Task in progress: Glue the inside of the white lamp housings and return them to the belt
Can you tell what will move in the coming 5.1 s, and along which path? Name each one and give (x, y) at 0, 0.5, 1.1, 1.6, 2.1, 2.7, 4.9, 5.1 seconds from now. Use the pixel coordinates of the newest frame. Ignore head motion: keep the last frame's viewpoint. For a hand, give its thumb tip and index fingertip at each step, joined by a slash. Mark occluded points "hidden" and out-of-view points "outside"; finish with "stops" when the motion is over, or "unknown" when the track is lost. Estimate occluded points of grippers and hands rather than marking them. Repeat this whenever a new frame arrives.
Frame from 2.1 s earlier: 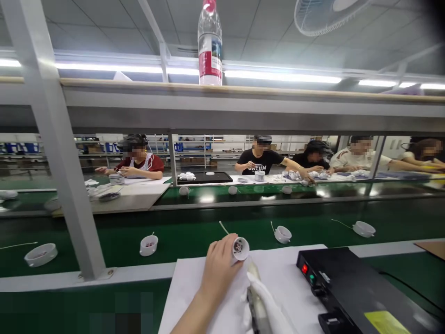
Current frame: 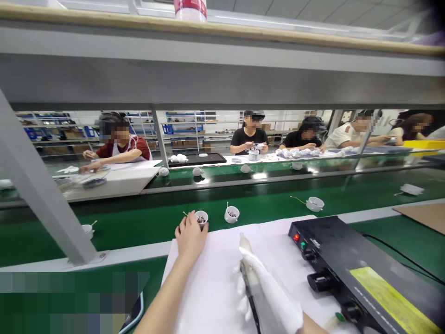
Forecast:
white lamp housing: (201, 220) (29, 239) stops
white lamp housing: (232, 214) (232, 214) (249, 229) (248, 228) (248, 228) (221, 217) (161, 223) (161, 223)
white lamp housing: (314, 203) (314, 203) (314, 203) (314, 203) (314, 203) (314, 203) (219, 219) (218, 220)
left hand: (205, 222)/(198, 211) (219, 225)/(221, 222) (243, 238)/(247, 226) (241, 235)/(247, 227) (241, 235)/(248, 228) (221, 226)/(218, 212) (221, 226)/(221, 226) (222, 226)/(218, 227)
right hand: (237, 261)/(230, 276) (255, 259)/(240, 283) (249, 245)/(239, 265) (243, 252)/(235, 264) (241, 254)/(235, 267) (240, 256)/(233, 270) (240, 261)/(233, 273) (238, 259)/(232, 274)

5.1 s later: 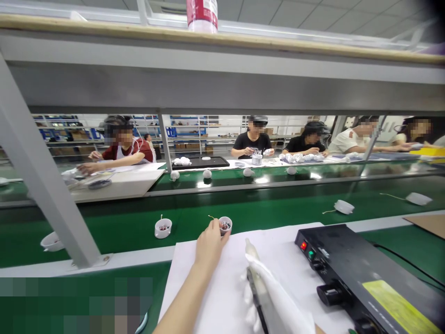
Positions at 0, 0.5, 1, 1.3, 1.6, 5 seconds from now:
white lamp housing: (225, 225) (250, 231) (255, 235) (256, 235) (255, 235) (116, 238)
left hand: (226, 231)/(222, 231) (244, 239)/(245, 235) (246, 241)/(249, 240) (245, 241)/(249, 240) (246, 241)/(249, 239) (236, 245)/(240, 229)
right hand: (244, 266)/(237, 282) (247, 262)/(241, 278) (248, 260)/(241, 273) stops

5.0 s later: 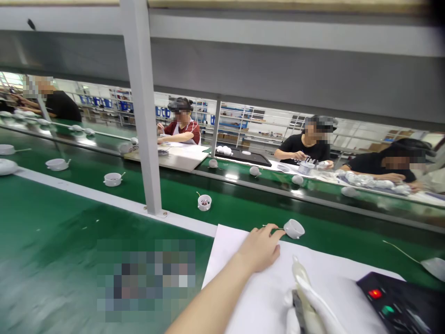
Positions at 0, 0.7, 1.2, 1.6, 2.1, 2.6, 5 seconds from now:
white lamp housing: (294, 228) (294, 228) (297, 227) (344, 244) (338, 245) (336, 246) (201, 196)
left hand: (278, 247)/(284, 233) (272, 236)/(277, 224) (280, 239)/(279, 235) (296, 251)/(304, 237) (292, 250)/(303, 239) (290, 249)/(303, 240) (268, 234)/(278, 224)

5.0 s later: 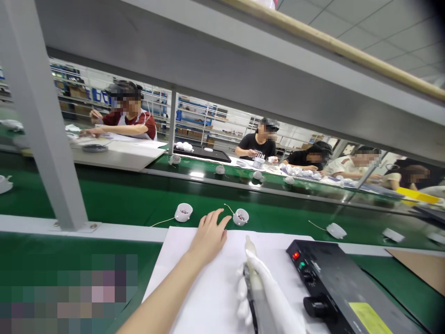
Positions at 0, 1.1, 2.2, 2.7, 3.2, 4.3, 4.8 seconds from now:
white lamp housing: (241, 217) (221, 220) (248, 236) (248, 236) (246, 236) (244, 236) (240, 234)
left hand: (221, 231)/(230, 219) (222, 227)/(220, 229) (246, 246)/(250, 232) (246, 246)/(249, 232) (242, 244)/(247, 228) (241, 246)/(245, 229) (239, 243)/(242, 226)

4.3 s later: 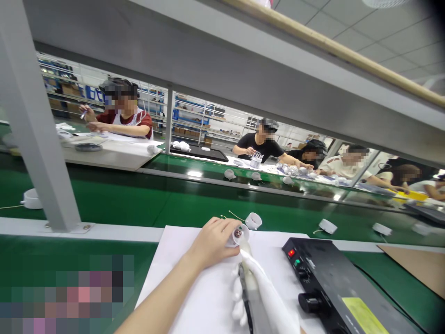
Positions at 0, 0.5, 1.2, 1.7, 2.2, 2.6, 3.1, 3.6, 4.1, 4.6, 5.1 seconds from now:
white lamp housing: (239, 234) (235, 232) (202, 213) (22, 194) stops
white lamp housing: (254, 221) (254, 221) (254, 221) (220, 219) (246, 233) (249, 233) (249, 234) (244, 227) (217, 217) (197, 215) (197, 215)
left hand: (237, 244)/(242, 227) (235, 241)/(239, 224) (203, 216)/(201, 203) (217, 226)/(219, 224) (240, 239)/(244, 231) (242, 239)/(247, 233) (242, 239)/(245, 235) (239, 234)/(240, 226) (215, 223)/(216, 219) (221, 227)/(229, 220) (220, 230)/(229, 222)

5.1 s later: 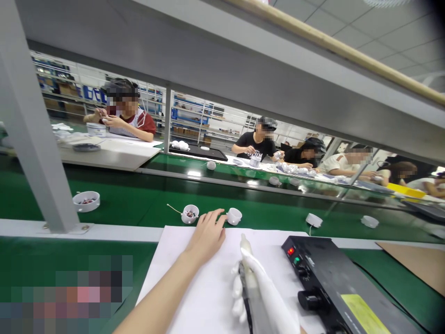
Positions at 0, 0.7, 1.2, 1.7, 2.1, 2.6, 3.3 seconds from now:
white lamp housing: (234, 216) (221, 213) (212, 216) (240, 228) (244, 234) stops
left hand: (220, 229)/(228, 221) (218, 229)/(226, 217) (213, 223)/(213, 223) (237, 235)/(244, 225) (236, 239)/(250, 231) stops

